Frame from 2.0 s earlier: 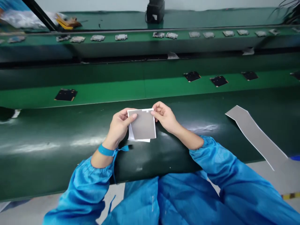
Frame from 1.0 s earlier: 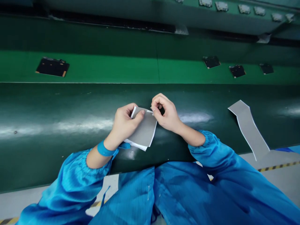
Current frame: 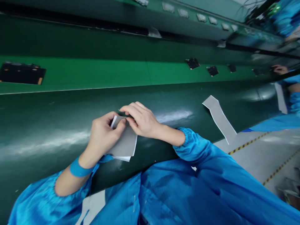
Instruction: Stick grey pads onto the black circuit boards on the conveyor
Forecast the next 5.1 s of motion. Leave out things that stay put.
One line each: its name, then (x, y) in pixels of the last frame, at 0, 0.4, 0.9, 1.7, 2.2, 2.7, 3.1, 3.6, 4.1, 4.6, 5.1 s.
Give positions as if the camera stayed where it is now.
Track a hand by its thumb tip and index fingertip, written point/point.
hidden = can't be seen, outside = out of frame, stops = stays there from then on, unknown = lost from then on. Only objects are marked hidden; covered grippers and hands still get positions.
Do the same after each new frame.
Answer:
stack of grey pad sheets with white backing: (124, 139) (124, 140) (128, 155) (126, 161) (126, 161) (126, 161) (95, 152) (108, 153) (109, 154) (107, 153) (90, 147)
small grey adhesive pad: (119, 111) (122, 108) (77, 62) (33, 65) (49, 67) hidden hidden hidden hidden hidden hidden
small grey adhesive pad: hidden (127, 118) (89, 87) (51, 81) (65, 81) (78, 79) (6, 54) outside outside outside hidden
left hand: (125, 121)/(120, 126) (126, 121)/(118, 128) (133, 135)/(127, 140) (139, 141)/(136, 142) (138, 141)/(135, 142) (138, 141)/(135, 142) (99, 129)/(92, 136) (113, 132)/(112, 132) (114, 135)/(113, 134) (112, 134)/(110, 133) (91, 123)/(88, 128)
right hand: (129, 117)/(119, 113) (129, 118)/(122, 112) (86, 87)/(84, 69) (52, 80)/(39, 66) (68, 79)/(53, 69) (81, 80)/(63, 62) (3, 57)/(13, 53) outside outside outside outside

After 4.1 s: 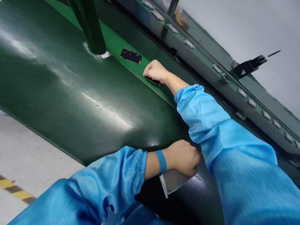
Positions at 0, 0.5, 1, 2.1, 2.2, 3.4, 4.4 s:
stack of grey pad sheets with white backing: (176, 175) (177, 173) (181, 161) (187, 157) (187, 157) (181, 172) (179, 173)
small grey adhesive pad: (143, 75) (149, 80) hidden hidden hidden hidden hidden
small grey adhesive pad: hidden hidden hidden (199, 142) (200, 142) (178, 75) (168, 84)
left hand: (196, 167)/(191, 163) (197, 165)/(192, 162) (195, 148)/(190, 149) (203, 144)/(191, 148) (202, 144)/(191, 148) (197, 159)/(190, 162) (197, 160)/(190, 164)
right hand: (144, 75)/(146, 75) (149, 80)/(151, 79) (166, 88)/(174, 87) (200, 143)/(200, 147) (202, 142)/(203, 147) (174, 91)/(177, 79) (168, 94)/(166, 86)

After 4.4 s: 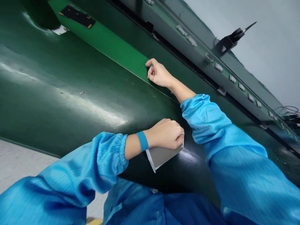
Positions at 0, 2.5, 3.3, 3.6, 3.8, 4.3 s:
stack of grey pad sheets with white backing: (164, 150) (159, 162) (165, 157) stops
left hand: (180, 136)/(174, 140) (180, 139)/(177, 144) (182, 147)/(174, 144) (181, 146)/(174, 145) (181, 145)/(174, 144) (182, 144)/(175, 144)
right hand: (149, 77)/(145, 68) (156, 159)/(162, 149) (118, 54)/(119, 55) (123, 57)/(123, 57) (126, 58)/(126, 60) (135, 63)/(133, 65)

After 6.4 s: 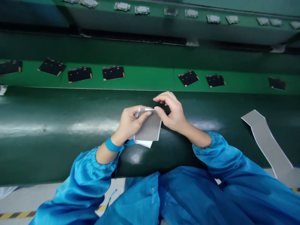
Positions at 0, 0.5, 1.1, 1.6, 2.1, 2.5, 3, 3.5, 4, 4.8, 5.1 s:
stack of grey pad sheets with white backing: (148, 127) (150, 134) (148, 137) (153, 143) (152, 146) stops
small grey adhesive pad: (153, 99) hidden hidden (91, 65) (96, 75) (101, 76) hidden hidden hidden hidden hidden
left hand: (151, 113)/(152, 112) (154, 117)/(151, 124) (153, 119)/(151, 126) (162, 127)/(164, 129) (161, 129)/(163, 131) (162, 128)/(164, 130) (162, 130)/(164, 132) (163, 131)/(163, 133) (164, 131)/(163, 134) (163, 131)/(165, 133) (164, 130)/(165, 132)
right hand: (155, 108)/(153, 106) (153, 114)/(154, 118) (152, 118)/(145, 117) (101, 77)/(97, 68) (107, 81)/(98, 76) (112, 82)/(104, 78) (116, 80)/(111, 62) (96, 72)/(94, 72) (102, 72)/(101, 71) (116, 73)/(116, 73) (120, 75)/(120, 73)

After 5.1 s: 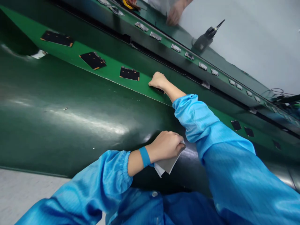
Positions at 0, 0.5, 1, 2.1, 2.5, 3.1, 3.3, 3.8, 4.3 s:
stack of grey pad sheets with white backing: (168, 159) (168, 147) (173, 138) (170, 138) (168, 140) (167, 149) stops
small grey adhesive pad: hidden hidden hidden (183, 129) (187, 120) (159, 85) (160, 86) (165, 89) hidden
left hand: (183, 145)/(181, 147) (180, 132)/(180, 134) (179, 124)/(174, 124) (180, 129)/(173, 128) (181, 130)/(176, 130) (181, 138)/(181, 140) stops
right hand: (151, 86)/(152, 84) (161, 88)/(167, 94) (190, 125)/(184, 123) (185, 130)/(187, 128) (188, 124)/(189, 120) (162, 92)/(160, 87) (163, 94)/(161, 88) (168, 97)/(166, 91) (168, 95)/(172, 85)

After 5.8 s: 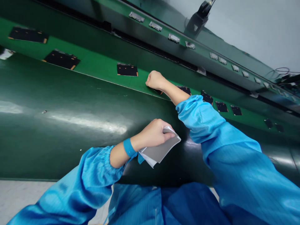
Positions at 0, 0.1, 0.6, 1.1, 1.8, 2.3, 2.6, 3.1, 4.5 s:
stack of grey pad sheets with white backing: (160, 147) (159, 143) (156, 126) (156, 130) (157, 134) (157, 136) (156, 136) (156, 137) (157, 144)
small grey adhesive pad: hidden hidden (166, 110) (169, 109) (150, 73) (145, 73) (149, 75) hidden hidden
left hand: (174, 135)/(174, 136) (173, 130)/(173, 132) (166, 112)/(161, 114) (166, 115)/(159, 119) (169, 119)/(163, 123) (168, 121)/(164, 126) (169, 122)/(164, 126) (168, 122)/(164, 125) (170, 130)/(169, 133)
right hand: (146, 85)/(148, 82) (147, 85)/(151, 81) (168, 111)/(167, 113) (171, 112)/(171, 114) (154, 86)/(151, 76) (148, 84)/(145, 76) (155, 85)/(149, 78) (157, 86)/(160, 72) (134, 85)/(132, 86)

